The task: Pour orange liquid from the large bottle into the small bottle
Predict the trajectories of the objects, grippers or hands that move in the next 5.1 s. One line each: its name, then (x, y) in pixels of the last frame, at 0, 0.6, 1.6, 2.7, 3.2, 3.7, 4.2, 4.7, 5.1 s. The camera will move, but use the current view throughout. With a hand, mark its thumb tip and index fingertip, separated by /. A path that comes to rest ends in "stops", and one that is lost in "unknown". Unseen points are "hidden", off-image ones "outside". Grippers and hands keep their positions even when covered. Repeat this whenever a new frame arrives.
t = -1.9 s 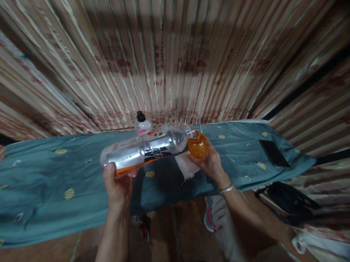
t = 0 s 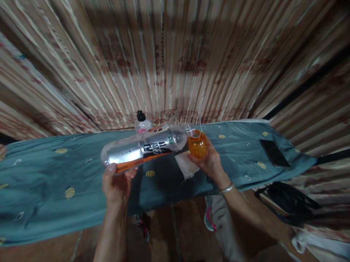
left hand: (115, 162)/(120, 152) (115, 162)/(117, 153) (111, 164)/(115, 155) (110, 165)/(112, 152) (109, 164)/(108, 146) (110, 164)/(111, 148) (110, 163)/(112, 155) (109, 164)/(109, 154) (111, 164)/(114, 153)

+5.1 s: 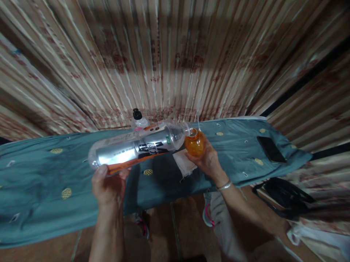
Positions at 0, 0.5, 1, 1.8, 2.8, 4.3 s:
large clear bottle with silver label: (137, 147) (138, 147) (139, 147) (142, 147) (147, 145) (147, 144)
left hand: (107, 164)/(109, 153) (107, 163)/(110, 154) (108, 162)/(112, 154) (111, 161)/(113, 150) (118, 157)/(122, 151) (120, 156)/(121, 149)

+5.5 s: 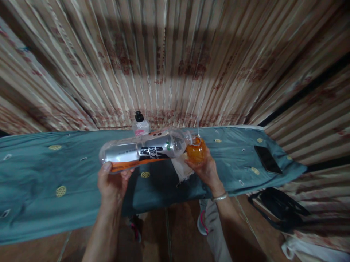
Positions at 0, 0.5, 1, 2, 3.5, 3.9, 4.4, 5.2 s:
large clear bottle with silver label: (143, 150) (143, 150) (145, 151) (150, 153) (149, 151) stops
left hand: (112, 161)/(116, 157) (113, 161)/(116, 159) (117, 162)/(120, 153) (125, 167)/(125, 150) (123, 163)/(127, 156) (122, 164)/(124, 155) (122, 163)/(125, 155) (122, 163)/(124, 152)

